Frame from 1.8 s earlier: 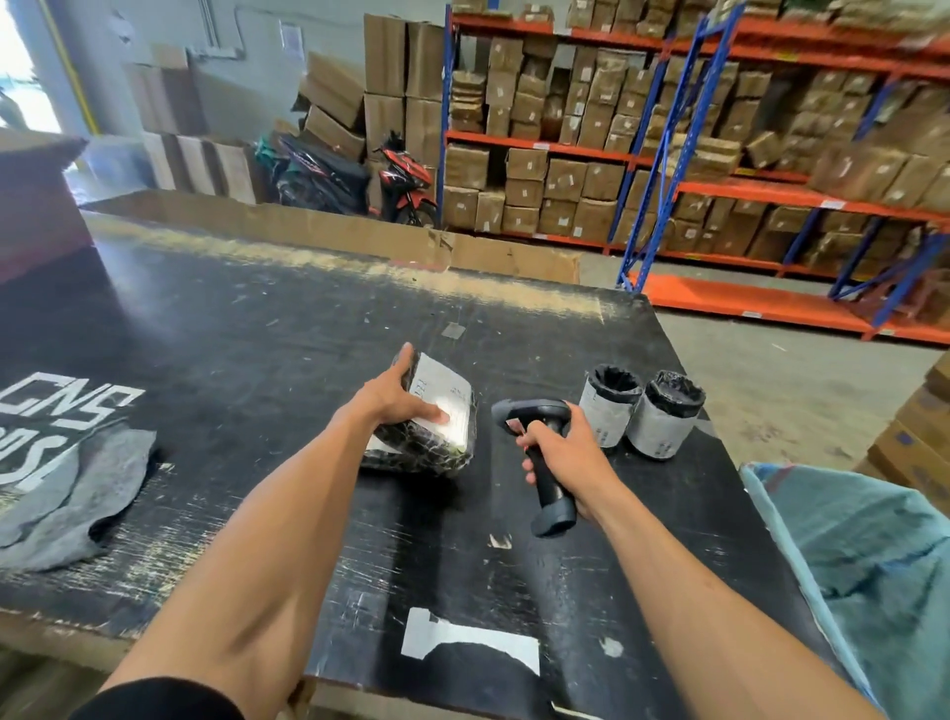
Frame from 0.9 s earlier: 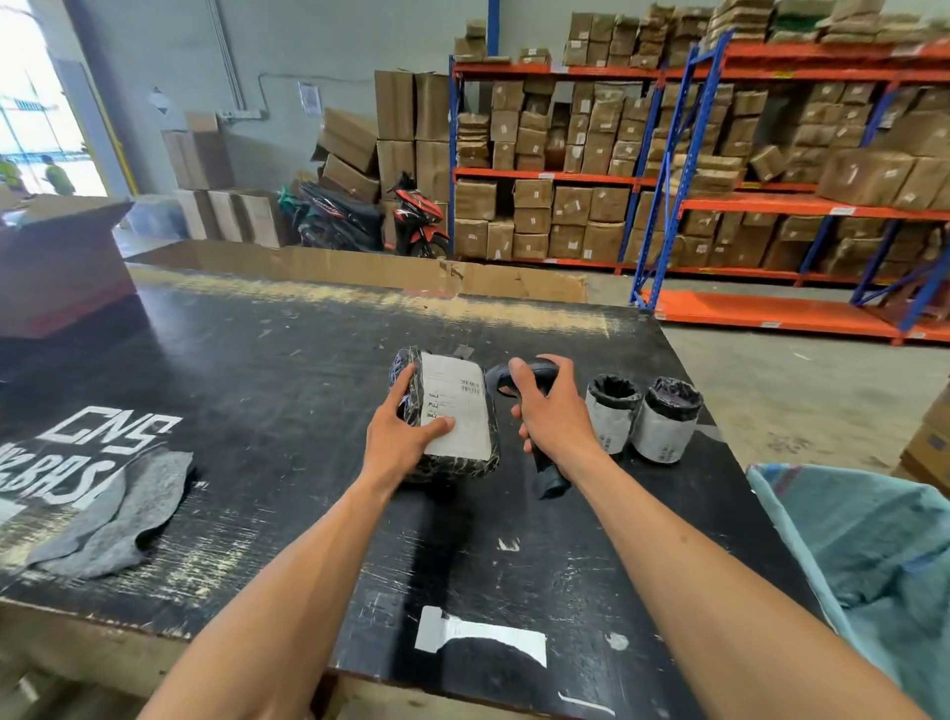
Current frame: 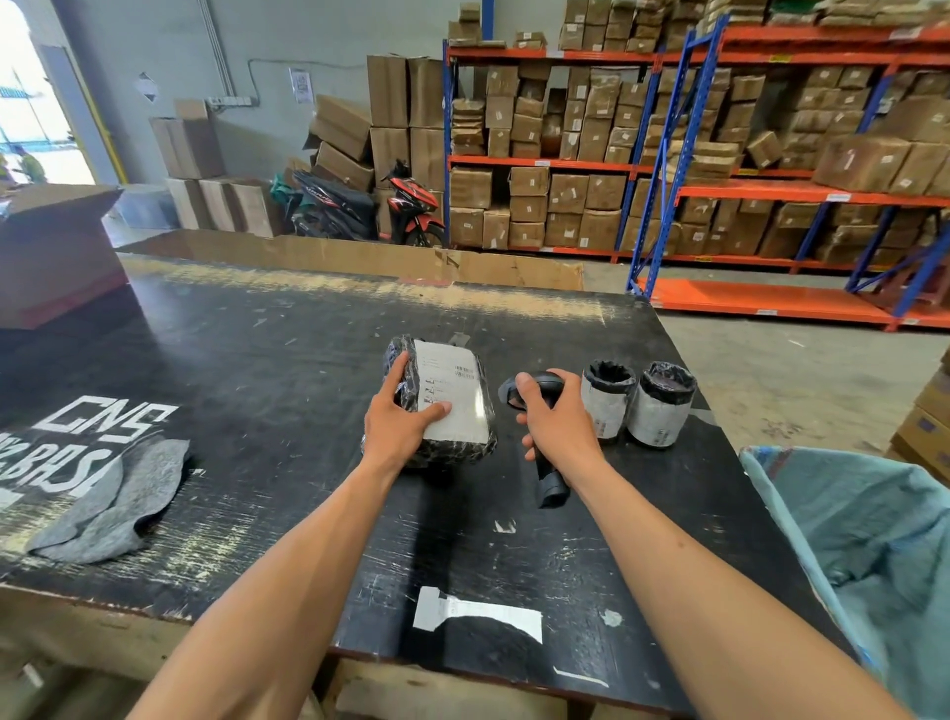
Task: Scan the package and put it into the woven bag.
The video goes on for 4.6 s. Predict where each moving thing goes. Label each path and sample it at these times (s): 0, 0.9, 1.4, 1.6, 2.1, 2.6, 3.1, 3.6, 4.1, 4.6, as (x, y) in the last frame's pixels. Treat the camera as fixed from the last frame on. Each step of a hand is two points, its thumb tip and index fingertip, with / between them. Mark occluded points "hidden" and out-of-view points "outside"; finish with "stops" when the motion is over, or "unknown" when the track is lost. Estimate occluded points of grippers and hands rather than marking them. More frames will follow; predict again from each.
black handheld barcode scanner: (543, 434) (502, 527) stops
flat black-wrapped package with white label: (444, 398) (466, 392) (693, 427) (795, 452) (875, 535) (786, 553) (791, 552) (788, 552) (796, 561) (796, 561)
left hand: (451, 405)/(409, 352) (468, 395)/(417, 355) (690, 436)/(644, 378) (782, 440)/(729, 400) (807, 482)/(764, 449) (782, 486)/(749, 450) (782, 490)/(752, 452) (783, 490)/(752, 453) (786, 489)/(752, 454) (755, 484)/(715, 456)
right hand: (521, 374)/(541, 375) (531, 439)/(555, 434) (703, 412)/(719, 382) (791, 443)/(805, 414) (871, 528)/(882, 501) (774, 545)/(783, 522) (756, 548)/(751, 520) (749, 548)/(749, 519) (804, 550)/(802, 530) (811, 497)/(820, 491)

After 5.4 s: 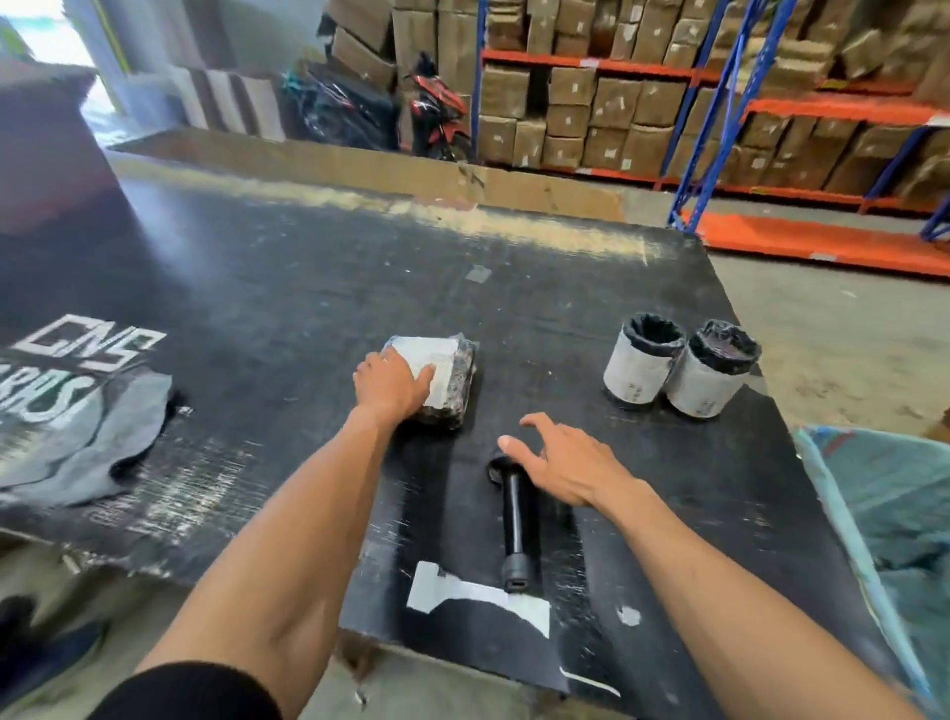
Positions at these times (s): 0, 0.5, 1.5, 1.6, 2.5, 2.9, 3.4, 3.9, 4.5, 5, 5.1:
black handheld barcode scanner: (514, 517) (532, 489) (584, 402) (590, 405) (611, 466) (583, 510) (583, 496) stops
flat black-wrapped package with white label: (427, 377) (438, 380) (467, 383) (473, 384) (471, 370) (477, 362) (572, 360) (873, 454) (907, 652) (871, 667) (890, 667)
left hand: (428, 365)/(385, 360) (450, 375)/(392, 331) (492, 391)/(450, 326) (497, 392)/(456, 328) (491, 369)/(424, 329) (495, 358)/(427, 311) (589, 365)/(531, 299) (851, 393)/(820, 365) (880, 502)/(819, 459) stops
right hand: (502, 438)/(523, 423) (513, 467)/(515, 440) (554, 334)/(569, 329) (560, 334)/(576, 330) (575, 396)/(600, 400) (557, 447)/(594, 446) (701, 366)/(686, 366) (885, 440)/(936, 390) (906, 630)/(901, 585) (853, 663)/(866, 606) (843, 680)/(836, 593)

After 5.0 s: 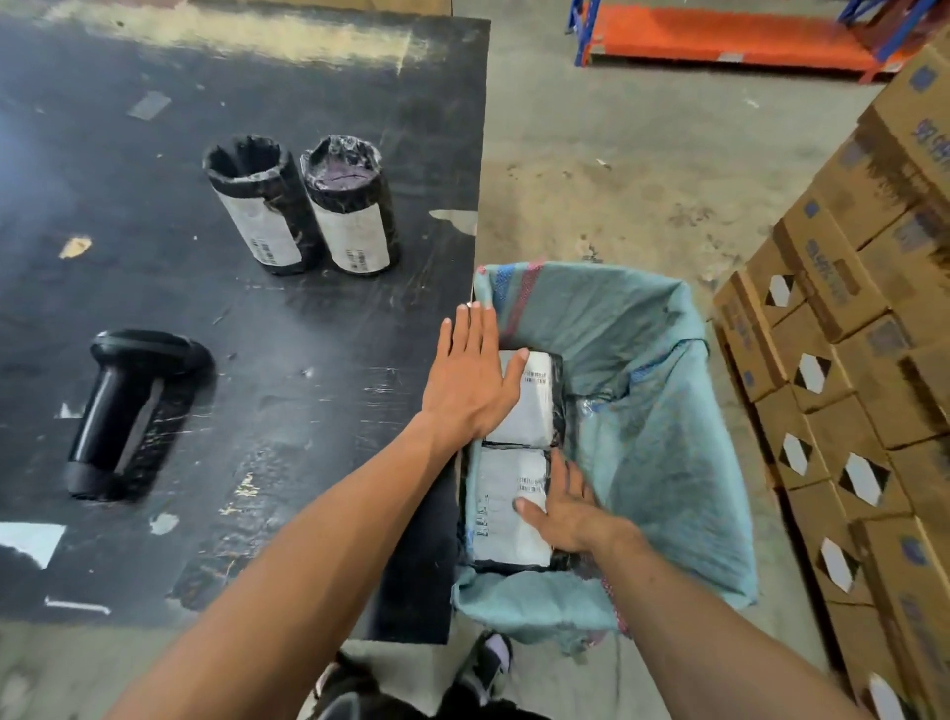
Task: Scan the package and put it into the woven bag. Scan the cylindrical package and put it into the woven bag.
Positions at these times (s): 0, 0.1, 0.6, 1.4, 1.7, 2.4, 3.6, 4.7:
black handheld barcode scanner: (122, 404) (122, 404) (122, 404) (122, 404) (122, 404) (122, 404) (83, 254) (177, 276)
black cylindrical package with hollow end: (263, 205) (263, 205) (263, 205) (263, 205) (263, 205) (249, 207) (131, 211) (182, 233)
left hand: (519, 350)/(482, 306) (518, 348)/(482, 304) (517, 351)/(481, 306) (525, 352)/(488, 309) (396, 335)/(427, 301) (244, 203)/(300, 211) (136, 240)/(119, 173) (184, 261)/(170, 190)
right hand: (510, 502)/(552, 444) (483, 522)/(519, 438) (475, 507)/(491, 447) (514, 449)/(533, 405) (484, 348)/(514, 306) (44, 344)/(180, 299) (14, 154)/(99, 146) (131, 177)/(207, 170)

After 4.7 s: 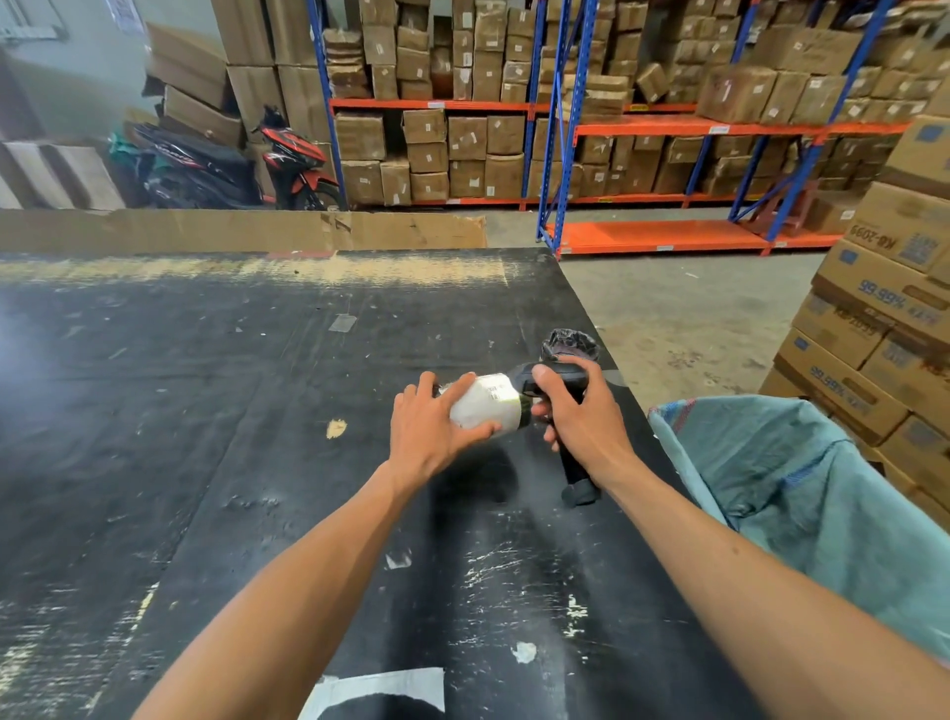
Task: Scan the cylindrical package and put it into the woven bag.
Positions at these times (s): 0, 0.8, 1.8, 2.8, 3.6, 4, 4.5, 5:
black handheld barcode scanner: (564, 426) (772, 445) (613, 494) (606, 472) stops
black cylindrical package with hollow end: (482, 404) (662, 421) (630, 340) (774, 483) (734, 530) (741, 526) stops
left hand: (495, 423)/(468, 375) (679, 437)/(633, 392) (643, 354)/(594, 321) (708, 428)/(663, 401) (695, 427)/(657, 400) (696, 428)/(658, 400) (702, 420)/(664, 396) (572, 390)/(614, 371)
right hand: (538, 367)/(553, 359) (742, 393)/(747, 400) (583, 447)/(600, 423) (759, 479)/(777, 461) (721, 532)/(740, 516) (727, 522)/(754, 506) (754, 456)/(774, 440) (620, 410)/(629, 389)

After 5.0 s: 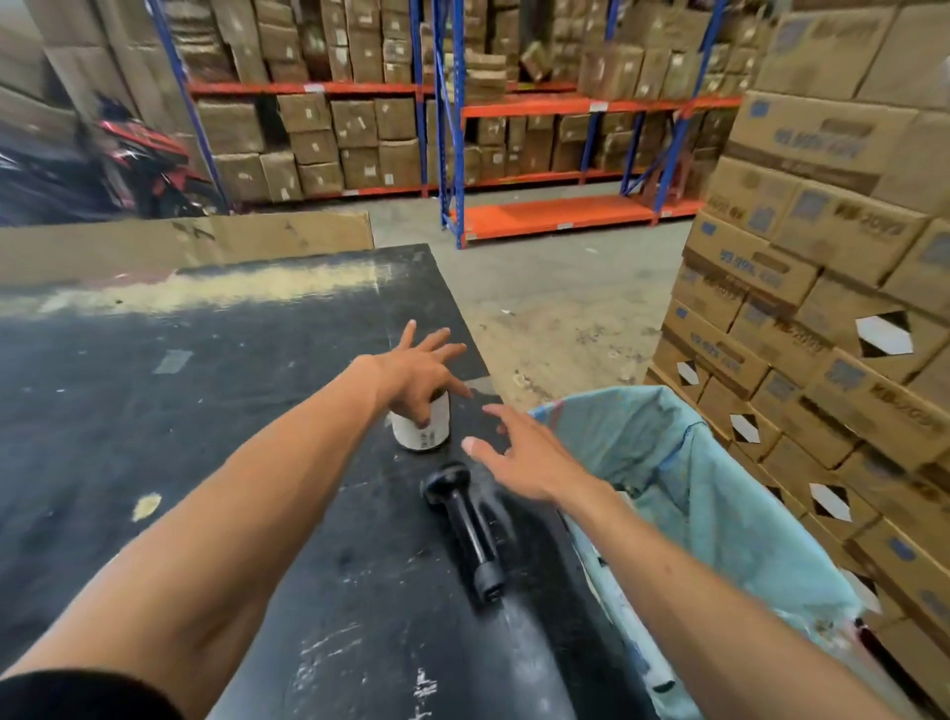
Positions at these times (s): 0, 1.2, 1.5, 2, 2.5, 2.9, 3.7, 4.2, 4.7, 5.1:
black handheld barcode scanner: (466, 527) (426, 450) (434, 455) (442, 459) (422, 456) (417, 455) (420, 492) (394, 560) (388, 553) (388, 553)
black cylindrical package with purplish end: (420, 411) (350, 421) (358, 421) (361, 422) (350, 418) (344, 421) (309, 401) (318, 425) (545, 370) (668, 489)
left hand: (421, 417)/(469, 388) (366, 446)/(350, 396) (373, 446)/(354, 395) (377, 446)/(360, 396) (367, 441)/(347, 391) (360, 444)/(340, 395) (325, 419)/(289, 382) (332, 448)/(300, 398) (540, 434)/(512, 354) (601, 433)/(561, 402)
right hand: (463, 439)/(483, 407) (395, 396)/(423, 379) (402, 396)/(428, 382) (405, 402)/(434, 385) (384, 404)/(415, 381) (379, 403)/(410, 379) (373, 433)/(409, 418) (357, 468)/(406, 448) (547, 345)/(598, 340) (644, 465)/(687, 448)

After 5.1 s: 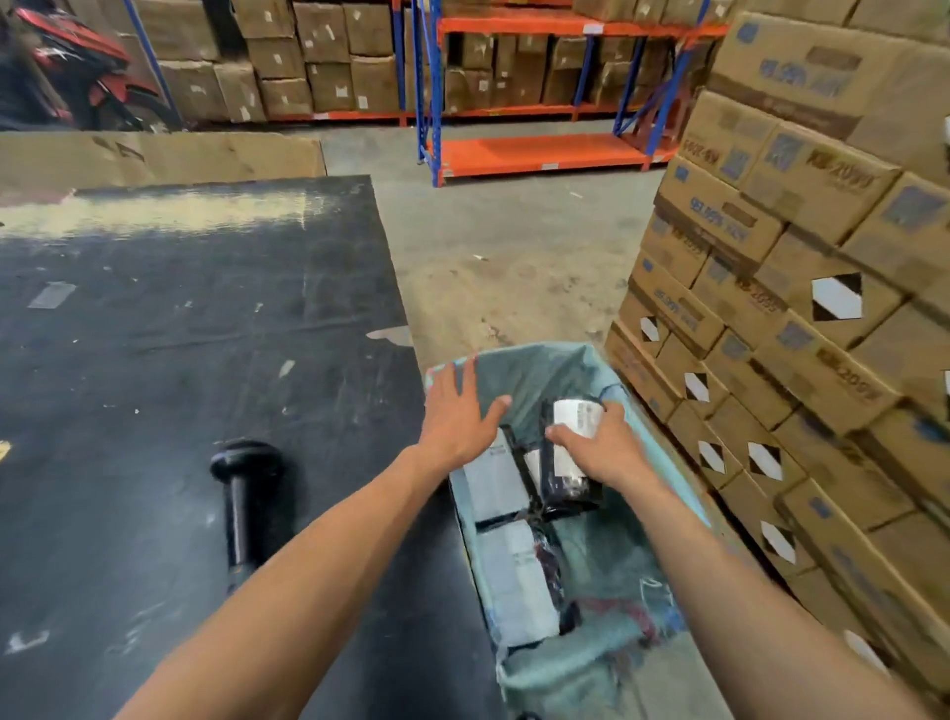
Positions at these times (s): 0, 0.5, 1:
black cylindrical package with purplish end: (572, 453) (575, 552) (571, 545)
left hand: (503, 393)/(469, 358) (473, 407)/(432, 377) (457, 414)/(425, 373)
right hand: (547, 428)/(600, 411) (549, 537)/(585, 497) (552, 544)/(580, 505)

